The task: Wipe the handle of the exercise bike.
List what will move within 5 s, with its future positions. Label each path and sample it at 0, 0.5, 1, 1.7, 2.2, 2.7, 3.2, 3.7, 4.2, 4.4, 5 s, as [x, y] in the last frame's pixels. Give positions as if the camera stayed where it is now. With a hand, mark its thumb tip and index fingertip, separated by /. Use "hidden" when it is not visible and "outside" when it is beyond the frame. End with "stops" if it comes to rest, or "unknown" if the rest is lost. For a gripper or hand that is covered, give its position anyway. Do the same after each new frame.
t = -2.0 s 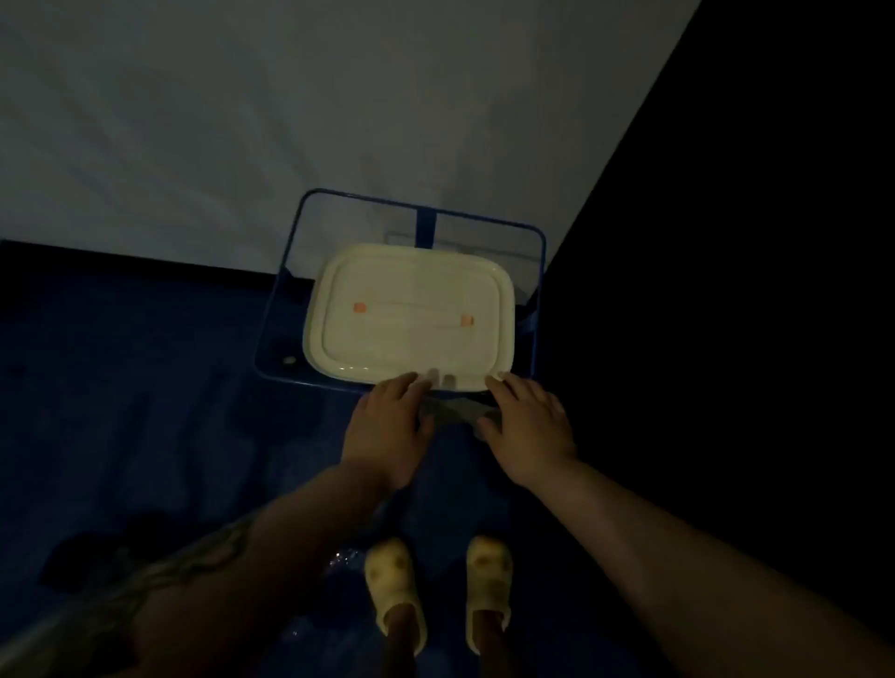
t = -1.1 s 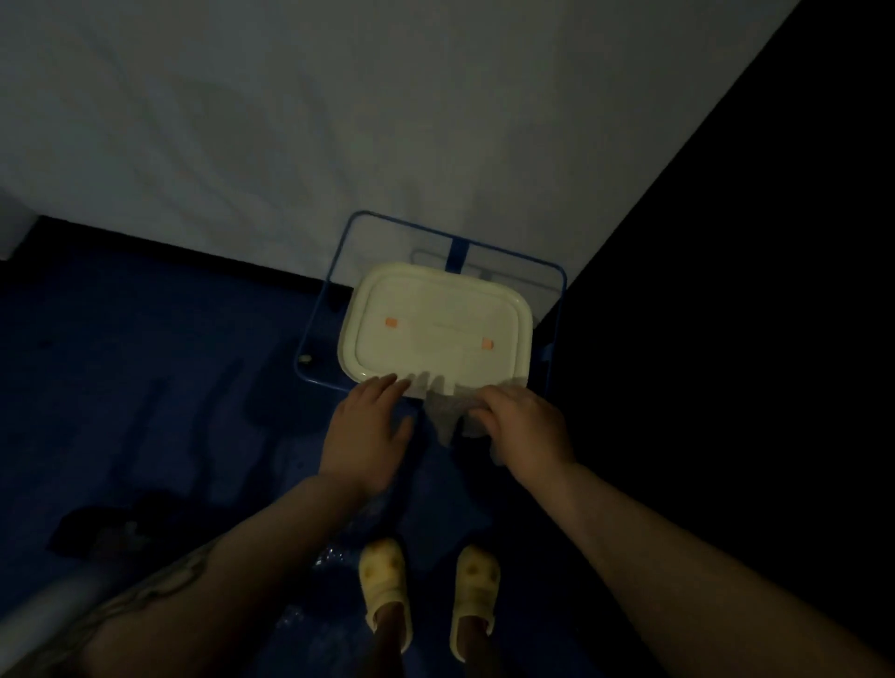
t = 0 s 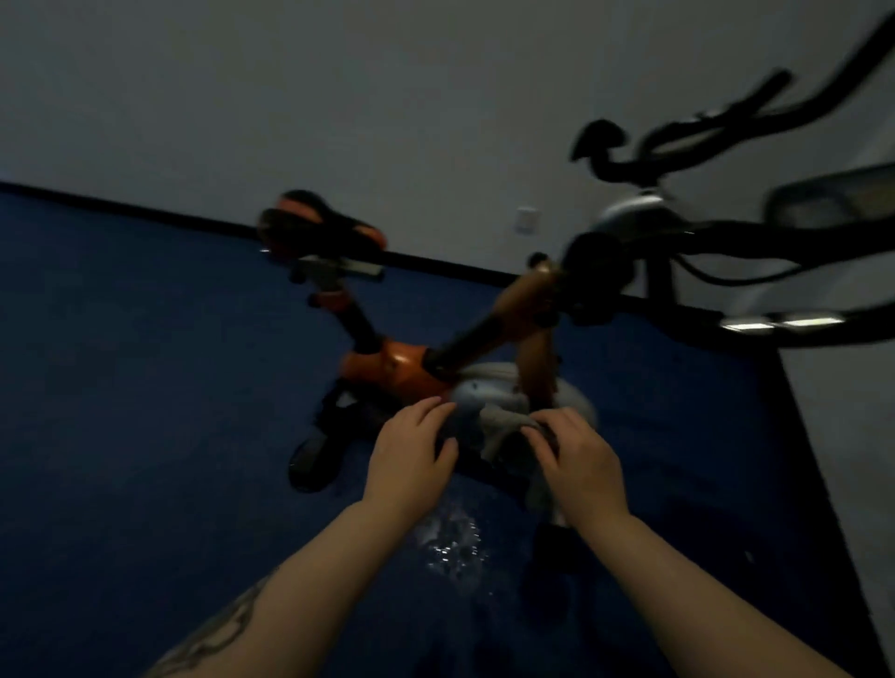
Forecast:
gray cloth rag: [506, 429] [264, 350] [191, 269] [157, 198] [228, 169] [299, 146] [360, 123] [440, 110] [509, 88] [529, 85] [599, 112]
left hand: [453, 438]/[450, 400] [180, 362]/[188, 332] [148, 267]/[153, 248] [119, 194]/[133, 181] [214, 160]/[230, 151] [291, 135]/[307, 130] [366, 118]/[384, 122] [454, 113]/[471, 110] [530, 98]/[550, 94] [553, 97]/[574, 92] [606, 128]/[631, 125]
right hand: [525, 431]/[529, 428] [275, 341]/[281, 342] [197, 260]/[204, 261] [164, 192]/[170, 195] [233, 170]/[238, 174] [306, 150]/[309, 153] [367, 131]/[368, 135] [443, 122]/[443, 126] [512, 100]/[509, 107] [538, 90]/[536, 101] [589, 136]/[602, 138]

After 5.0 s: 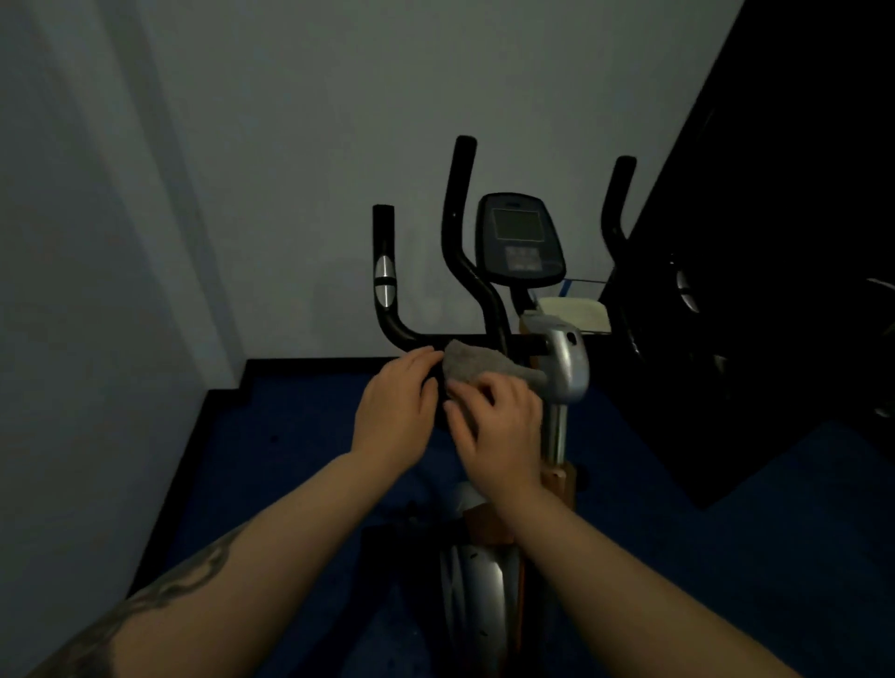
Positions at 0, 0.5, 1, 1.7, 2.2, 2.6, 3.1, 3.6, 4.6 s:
gray cloth rag: [480, 368] [465, 369] [463, 360] [471, 367] [477, 379] [458, 362] [466, 367] [454, 364] [446, 380]
right hand: [454, 401]/[457, 383] [464, 397]/[467, 371] [466, 372]/[467, 354] [471, 370]/[475, 344] [480, 380]/[488, 352] [458, 357]/[462, 340] [469, 367]/[462, 344] [453, 364]/[454, 352] [453, 372]/[449, 358]

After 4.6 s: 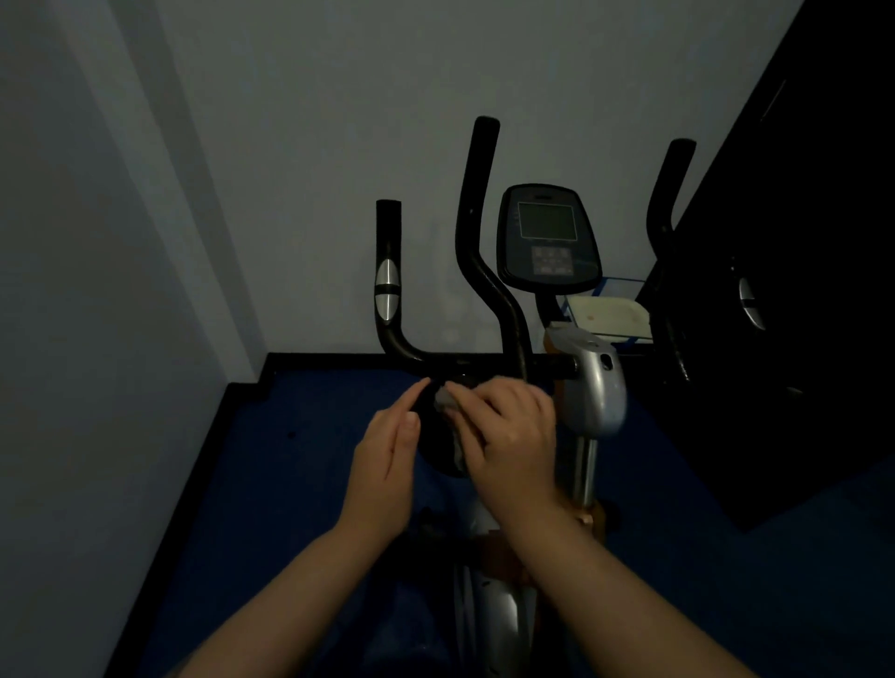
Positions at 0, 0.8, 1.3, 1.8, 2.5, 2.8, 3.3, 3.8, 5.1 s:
gray cloth rag: [450, 412] [476, 417] [476, 396] [475, 410] [463, 412] [460, 412] [461, 405] [468, 417] [455, 407]
left hand: [411, 415]/[425, 381] [413, 418]/[429, 384] [411, 413]/[427, 380] [415, 415]/[428, 381] [411, 409]/[429, 378] [423, 398]/[436, 371] [433, 399]/[438, 369] [436, 410]/[445, 369] [423, 405]/[432, 370]
right hand: [459, 403]/[456, 385] [475, 428]/[478, 391] [476, 373]/[476, 350] [475, 406]/[477, 375] [470, 406]/[467, 375] [468, 420]/[465, 387] [465, 382]/[460, 356] [479, 414]/[476, 379] [440, 402]/[438, 389]

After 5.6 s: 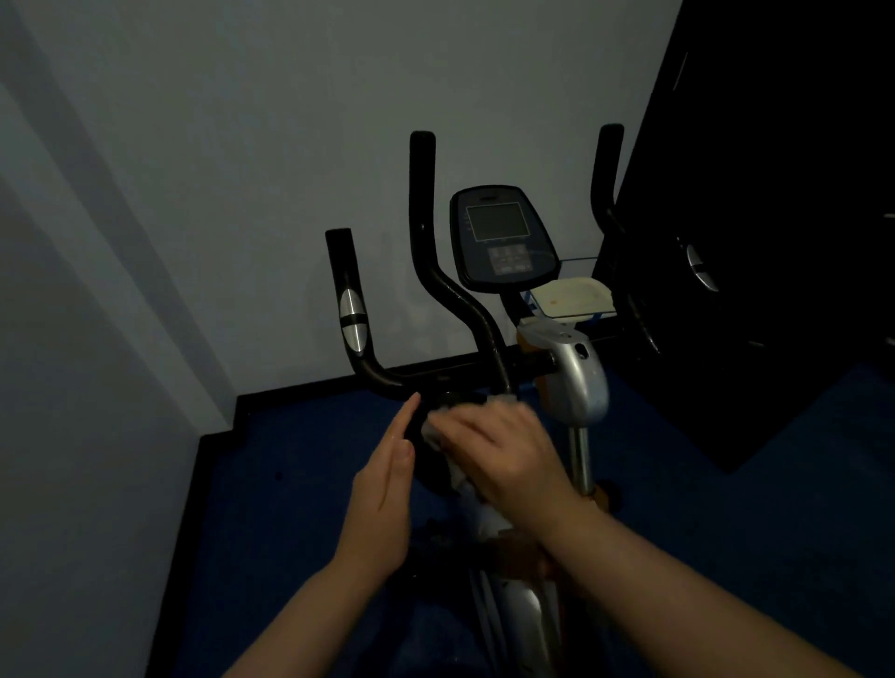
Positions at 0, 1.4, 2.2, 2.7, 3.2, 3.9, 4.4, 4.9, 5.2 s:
gray cloth rag: [447, 431] [450, 402] [440, 431] [430, 444] [444, 421] [462, 422] [486, 447] [486, 346] [494, 365]
left hand: [410, 439]/[417, 397] [410, 404]/[437, 394] [407, 422]/[422, 393] [402, 423]/[420, 390] [402, 422]/[420, 387] [424, 401]/[435, 392] [440, 396]/[448, 384] [448, 372]/[444, 390] [443, 390]/[443, 401]
right hand: [456, 433]/[440, 404] [460, 398]/[447, 383] [444, 430]/[435, 412] [434, 433]/[425, 409] [445, 439]/[444, 408] [469, 418]/[460, 385] [498, 432]/[484, 398] [487, 341]/[486, 328] [488, 378]/[489, 359]

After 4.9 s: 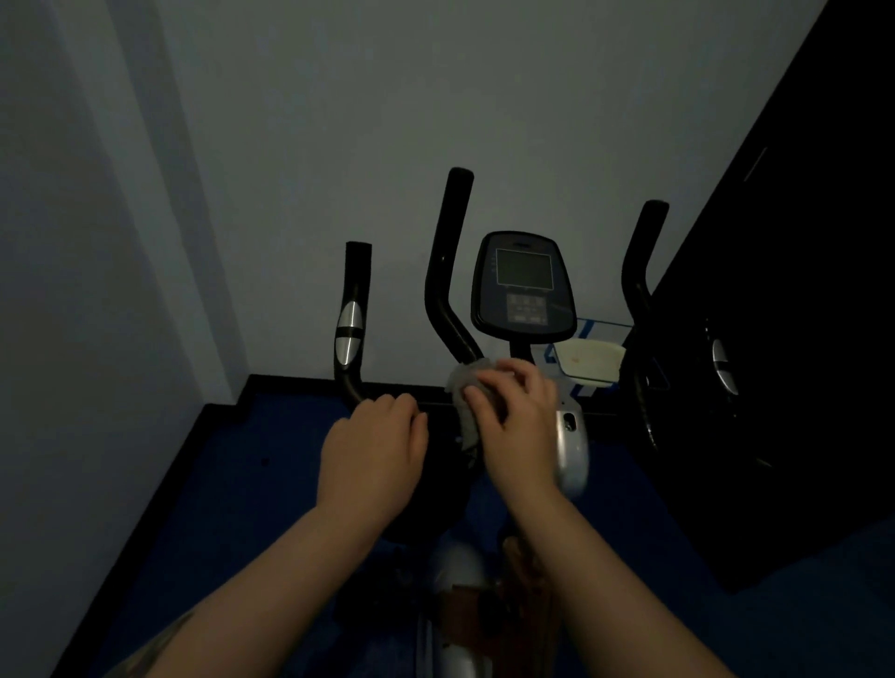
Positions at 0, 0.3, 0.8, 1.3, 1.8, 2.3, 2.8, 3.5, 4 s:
gray cloth rag: [470, 393] [473, 413] [486, 410] [479, 399] [475, 375] [459, 361] [464, 353] [440, 337] [473, 412]
left hand: [421, 409]/[413, 427] [413, 426]/[409, 437] [412, 423]/[415, 430] [401, 429]/[406, 420] [431, 395]/[428, 371] [423, 408]/[429, 388] [421, 412]/[428, 399] [417, 390]/[424, 371] [416, 390]/[421, 370]
right hand: [471, 388]/[474, 374] [463, 425]/[469, 406] [482, 412]/[485, 394] [473, 395]/[474, 382] [476, 383]/[476, 367] [461, 380]/[459, 352] [470, 337]/[466, 322] [441, 356]/[436, 336] [476, 418]/[473, 395]

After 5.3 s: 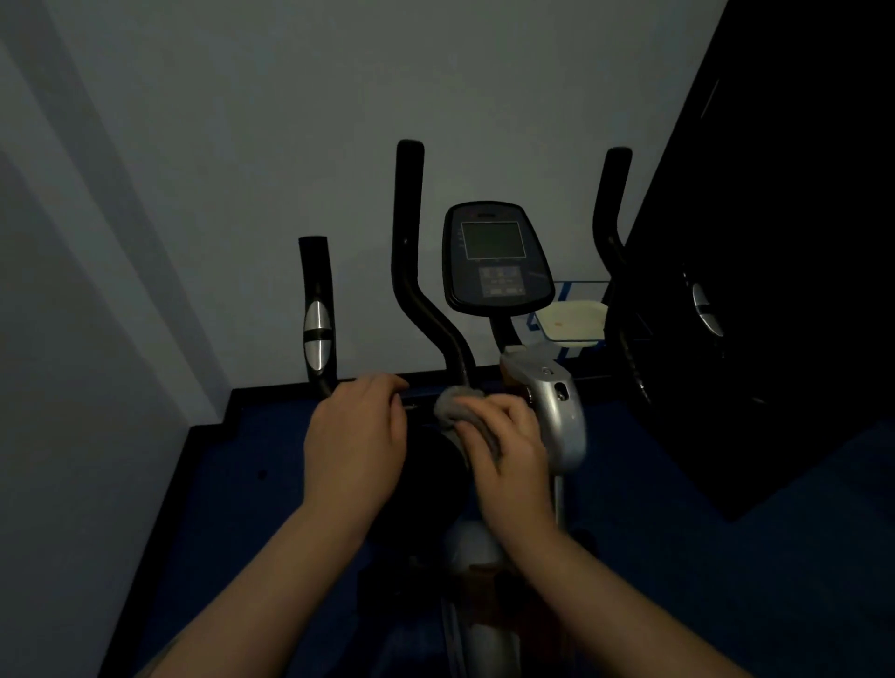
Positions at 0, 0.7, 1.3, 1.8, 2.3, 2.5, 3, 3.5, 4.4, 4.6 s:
gray cloth rag: [459, 412] [425, 420] [426, 427] [426, 429] [425, 431] [429, 443] [422, 431] [453, 343] [447, 332] [449, 351]
left hand: [395, 396]/[402, 384] [370, 440]/[393, 410] [362, 455]/[383, 423] [361, 456]/[381, 422] [359, 457]/[382, 424] [358, 443]/[377, 422] [359, 447]/[383, 424] [385, 393]/[403, 387] [392, 394]/[404, 376] [340, 336]/[354, 317]
right hand: [463, 423]/[454, 399] [432, 400]/[422, 400] [425, 425]/[434, 409] [425, 430]/[437, 425] [423, 421]/[442, 419] [433, 435]/[447, 436] [429, 426]/[440, 426] [460, 328]/[460, 305] [452, 351]/[445, 313] [453, 375]/[447, 341]

